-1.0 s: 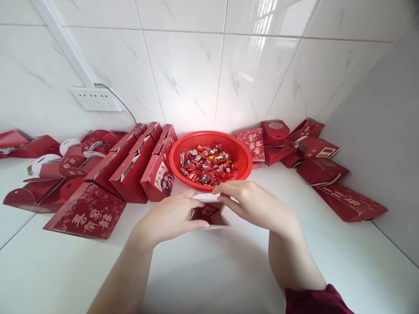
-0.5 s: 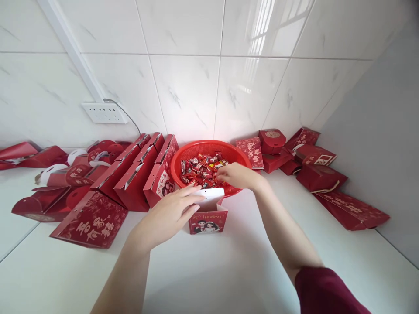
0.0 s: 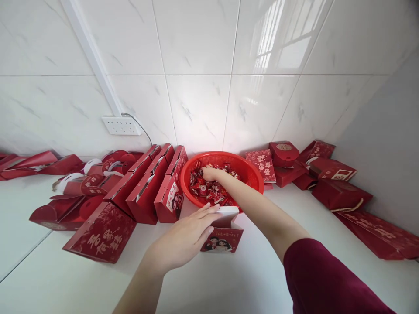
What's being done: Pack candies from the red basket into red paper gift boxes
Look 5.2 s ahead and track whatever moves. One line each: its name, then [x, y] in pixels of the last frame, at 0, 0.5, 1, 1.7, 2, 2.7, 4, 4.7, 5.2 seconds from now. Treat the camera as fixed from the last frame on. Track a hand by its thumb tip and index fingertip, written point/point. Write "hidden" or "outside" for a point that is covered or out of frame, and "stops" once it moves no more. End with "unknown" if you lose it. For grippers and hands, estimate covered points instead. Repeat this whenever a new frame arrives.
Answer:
red gift box with cartoon couple: [221, 235] [220, 235] [220, 236] [224, 247] [225, 246] [228, 243] [225, 238] stops
orange wrapped candy: hidden hidden hidden hidden hidden hidden [219, 189] [234, 219] [227, 207]
left hand: [213, 228]/[225, 213] [209, 243]/[228, 218] [207, 236]/[231, 216] [209, 253]/[224, 244] [213, 256]/[230, 243] [218, 258]/[232, 241] [219, 235]/[225, 232] [228, 221]/[225, 232] [226, 214]/[223, 221]
right hand: [199, 183]/[200, 179] [202, 199]/[200, 177] [199, 185]/[200, 180] [202, 202]/[203, 198] [212, 197]/[209, 196] [215, 186]/[211, 188] [220, 193]/[213, 178] [238, 221]/[232, 203] [236, 211]/[233, 197]

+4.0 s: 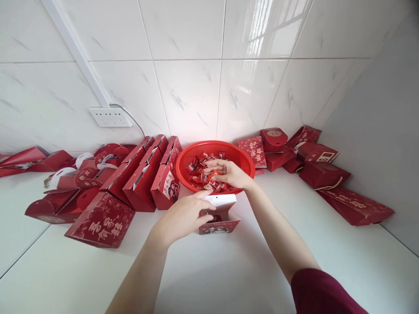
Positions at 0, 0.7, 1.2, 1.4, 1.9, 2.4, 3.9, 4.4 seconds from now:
orange wrapped candy: [212, 174] [225, 196] [219, 187] [216, 189] [216, 190] [216, 190] [225, 184] [224, 195]
left hand: [213, 213]/[218, 211] [219, 197]/[217, 208] [218, 193]/[215, 200] [217, 193]/[213, 202] [215, 193]/[208, 205] [217, 195]/[211, 203] [214, 200]/[217, 200] [213, 225]/[220, 215]
right hand: [213, 178]/[206, 165] [228, 197]/[223, 183] [227, 189]/[224, 177] [223, 192]/[219, 179] [220, 193]/[217, 182] [220, 190]/[216, 177] [229, 186]/[226, 187] [235, 193]/[228, 196]

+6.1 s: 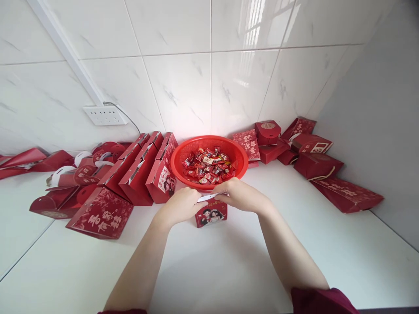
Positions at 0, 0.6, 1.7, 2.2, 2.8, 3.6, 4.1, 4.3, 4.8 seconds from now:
red gift box with cartoon couple: [211, 211] [211, 211] [134, 231] [132, 217] [130, 205] [126, 212] stops
red floral gift box: [246, 144] [246, 144] [246, 144] [246, 144] [246, 144] [246, 144] [283, 148] [277, 163] [234, 213]
left hand: [207, 201]/[208, 202] [207, 202]/[205, 210] [120, 227]/[117, 227] [120, 209]/[118, 210] [150, 197]/[139, 181] [234, 218]/[240, 205] [234, 222]/[240, 211] [236, 213]/[239, 214] [222, 202]/[224, 211]
right hand: [219, 197]/[211, 203] [222, 196]/[215, 196] [240, 189]/[237, 189] [240, 187]/[237, 186] [251, 179]/[249, 179] [259, 158]/[254, 156] [304, 146]/[304, 140] [315, 158]/[311, 154] [235, 202]/[228, 212]

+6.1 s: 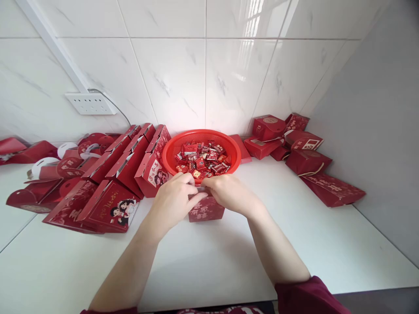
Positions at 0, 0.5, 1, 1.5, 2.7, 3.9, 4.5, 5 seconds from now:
red floral gift box: [206, 207] [203, 212] [208, 215] [206, 204] [198, 199] [209, 202] [211, 206] [210, 201]
red polka-dot candy packet: hidden hidden hidden [211, 162] [208, 168] [211, 172] [207, 202] [204, 206]
left hand: [204, 193]/[199, 200] [197, 197]/[190, 208] [199, 201]/[199, 208] [186, 195]/[202, 189] [183, 195]/[201, 182] [202, 209]/[215, 189] [210, 211]/[215, 198] [201, 211]/[215, 192]
right hand: [211, 188]/[210, 195] [212, 196]/[202, 199] [218, 200]/[207, 203] [227, 194]/[205, 185] [209, 162]/[212, 158] [216, 179]/[209, 173] [216, 201]/[209, 204] [226, 168]/[223, 173]

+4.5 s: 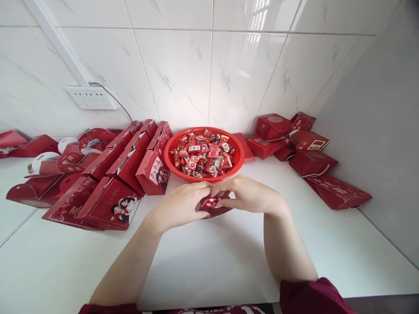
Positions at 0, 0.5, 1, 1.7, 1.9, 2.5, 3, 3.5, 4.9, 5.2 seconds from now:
red floral gift box: [214, 206] [213, 201] [214, 205] [215, 207] [213, 207] [198, 200] [205, 204] [206, 210] [202, 207] [202, 206]
red polka-dot candy packet: [211, 202] [207, 206] [207, 209] [205, 213] [204, 213] [200, 211] [197, 209] [199, 208] hidden hidden
pinkish-red candy packet: hidden hidden hidden hidden hidden [208, 166] [236, 156] [235, 198] hidden hidden
left hand: [214, 212]/[218, 198] [204, 211]/[218, 192] [207, 214]/[221, 197] [204, 212]/[220, 199] [203, 212]/[218, 198] [186, 197]/[203, 186] [196, 213]/[215, 192] [203, 218]/[218, 201] [197, 201]/[213, 190] [195, 198]/[210, 187]
right hand: [220, 202]/[212, 205] [231, 167]/[227, 173] [218, 171]/[222, 180] [206, 182]/[203, 180] [204, 182]/[205, 181] [211, 166]/[209, 168] [233, 161]/[232, 155] [234, 210]/[230, 199] [231, 161]/[225, 163] [227, 157]/[227, 152]

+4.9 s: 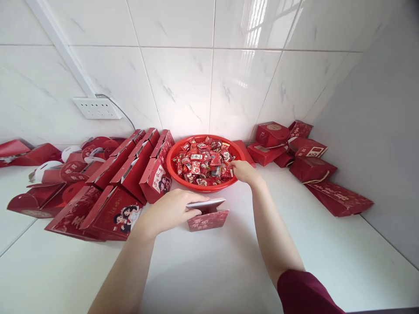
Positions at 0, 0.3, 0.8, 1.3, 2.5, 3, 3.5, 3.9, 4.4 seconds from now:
red floral gift box: [208, 215] [207, 215] [207, 215] [209, 221] [213, 223] [214, 230] [211, 219] [212, 217] [211, 225]
left hand: [202, 209]/[217, 198] [200, 207]/[215, 195] [200, 204]/[215, 192] [203, 211]/[216, 196] [208, 237]/[212, 206] [205, 217]/[217, 211] [207, 205]/[213, 206] [206, 207]/[208, 208] [211, 216]/[209, 215]
right hand: [234, 169]/[228, 170] [229, 164]/[229, 160] [225, 161]/[226, 156] [228, 169]/[227, 163] [228, 214]/[229, 222] unknown

